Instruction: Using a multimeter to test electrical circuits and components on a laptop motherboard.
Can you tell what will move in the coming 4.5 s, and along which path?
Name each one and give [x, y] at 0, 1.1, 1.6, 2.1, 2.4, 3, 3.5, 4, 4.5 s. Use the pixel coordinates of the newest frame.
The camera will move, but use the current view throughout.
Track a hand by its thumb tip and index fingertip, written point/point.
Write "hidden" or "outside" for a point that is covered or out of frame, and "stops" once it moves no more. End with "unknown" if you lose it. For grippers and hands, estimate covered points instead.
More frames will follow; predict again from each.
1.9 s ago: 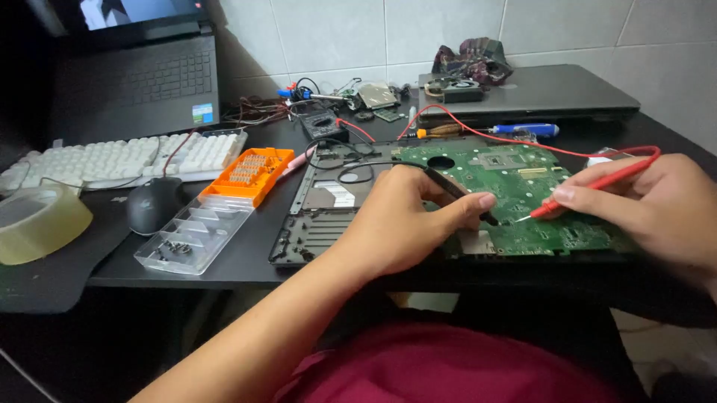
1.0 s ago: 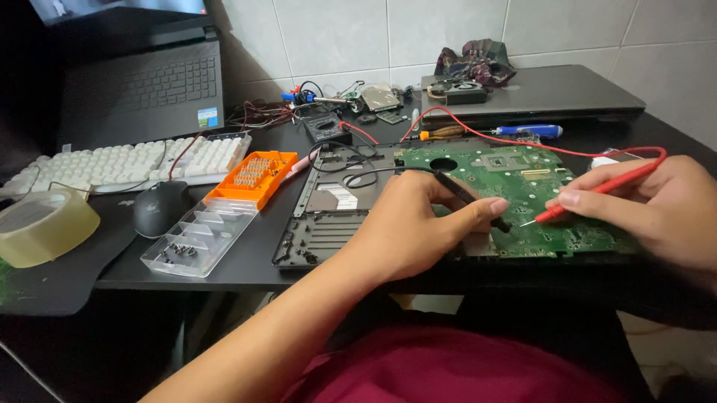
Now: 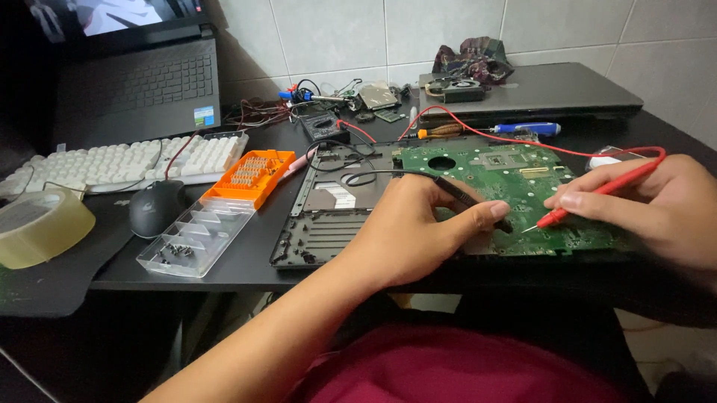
red multimeter probe: [599, 191] [604, 190] [631, 175] [603, 173] stops
black multimeter probe: [469, 201] [475, 207] [488, 185] [487, 175] [486, 177] stops
left hand: [503, 207]/[502, 224] [508, 210]/[505, 225] [524, 190]/[501, 221] [517, 179]/[502, 208] [516, 180]/[502, 213] [506, 179]/[498, 207] [505, 181]/[504, 198] stops
right hand: [559, 201]/[549, 208] [567, 199]/[552, 209] [592, 183]/[587, 191] [565, 179]/[562, 184] [566, 182]/[563, 190] [569, 182]/[568, 192] [568, 181]/[566, 189] stops

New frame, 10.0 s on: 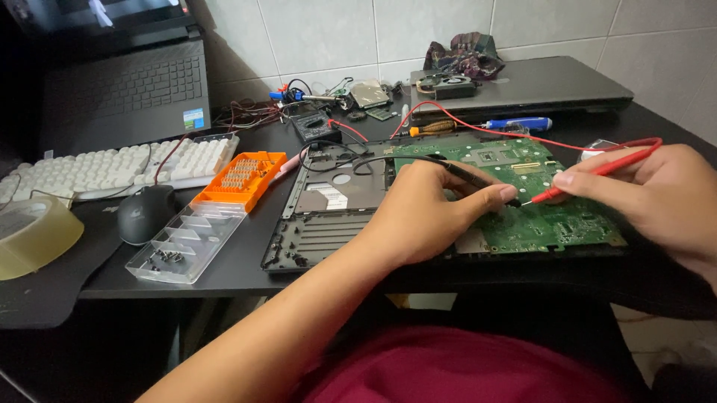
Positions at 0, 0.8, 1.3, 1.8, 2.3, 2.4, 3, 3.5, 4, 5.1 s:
red multimeter probe: [594, 174] [586, 150] [572, 108] [571, 116] [566, 119] stops
black multimeter probe: [481, 184] [483, 159] [489, 121] [482, 128] stops
left hand: [510, 191]/[509, 196] [516, 175]/[474, 202] [520, 132]/[501, 155] [511, 136]/[499, 161] [511, 137]/[498, 159] [510, 137]/[493, 162] [511, 138]/[492, 162] [509, 138]/[493, 162] [508, 138]/[490, 163] [513, 138]/[503, 152]
right hand: [557, 177]/[552, 189] [553, 164]/[554, 175] [539, 128]/[537, 144] [541, 133]/[539, 149] [536, 133]/[532, 152] [539, 133]/[536, 153] [536, 138]/[536, 149] [540, 140]/[536, 147] [541, 139]/[539, 148] [535, 136]/[532, 149]

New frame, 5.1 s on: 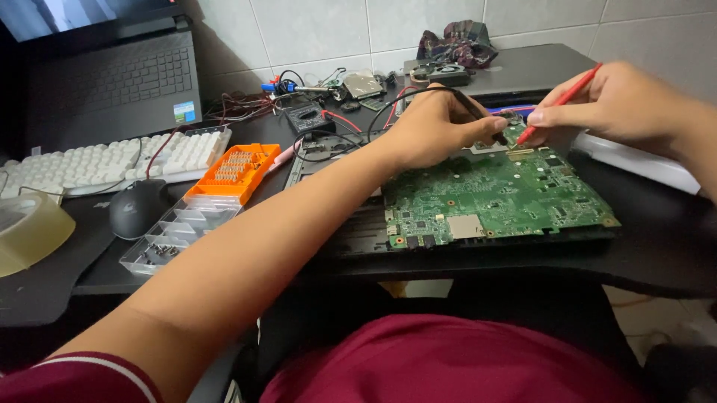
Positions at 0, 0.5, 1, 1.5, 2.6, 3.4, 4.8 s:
red multimeter probe: [558, 103] [558, 103] [560, 104] [564, 103] [568, 101] [571, 99] [569, 93]
right hand: [530, 121]/[527, 134] [530, 122]/[526, 136] [533, 123]/[527, 135] [534, 122]/[530, 136] [537, 121]/[536, 132] [541, 119]/[541, 133] [541, 109]/[541, 115]

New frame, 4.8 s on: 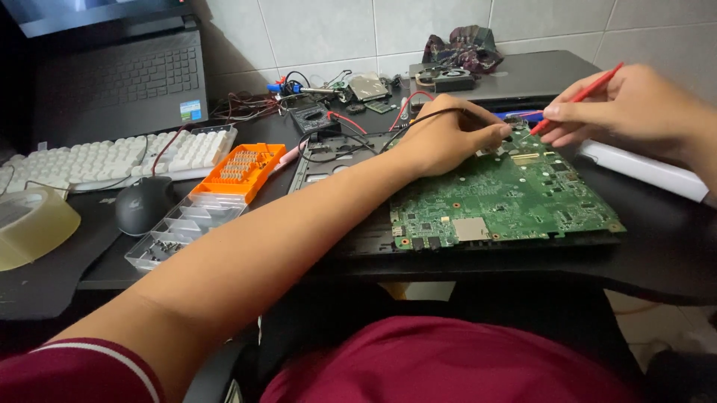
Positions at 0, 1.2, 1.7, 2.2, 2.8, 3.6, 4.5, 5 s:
left hand: [510, 130]/[507, 138] [509, 128]/[505, 138] [511, 128]/[505, 142] [513, 129]/[505, 146] [503, 137]/[507, 133] [506, 133]/[506, 143] [507, 138]/[502, 150] [499, 129]/[491, 140]

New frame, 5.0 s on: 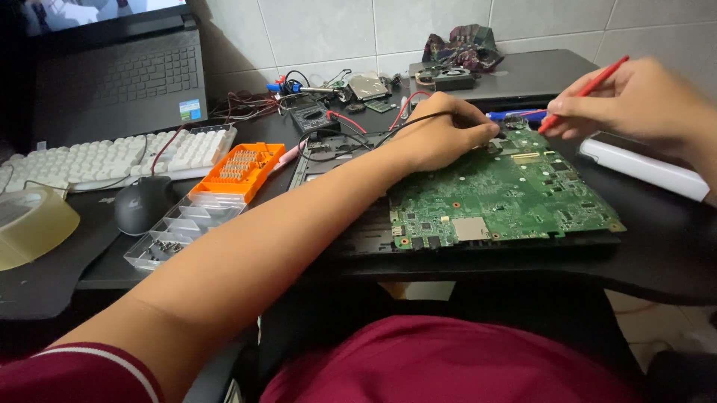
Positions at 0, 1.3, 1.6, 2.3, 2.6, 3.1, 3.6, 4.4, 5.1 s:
red multimeter probe: [581, 94] [579, 94] [574, 97] [534, 95] [516, 87] [518, 90] stops
black multimeter probe: [475, 124] [468, 120] [465, 120] [465, 121] [458, 115] stops
left hand: [499, 128]/[491, 139] [492, 126]/[487, 134] [490, 122]/[484, 132] [492, 124]/[485, 136] [481, 120]/[479, 132] [472, 121]/[465, 135] [477, 119]/[466, 129] [487, 116]/[477, 133] [483, 115]/[473, 133]
right hand: [551, 109]/[548, 119] [548, 108]/[554, 115] [545, 115]/[543, 118] [510, 107]/[520, 123] [495, 104]/[504, 116] stops

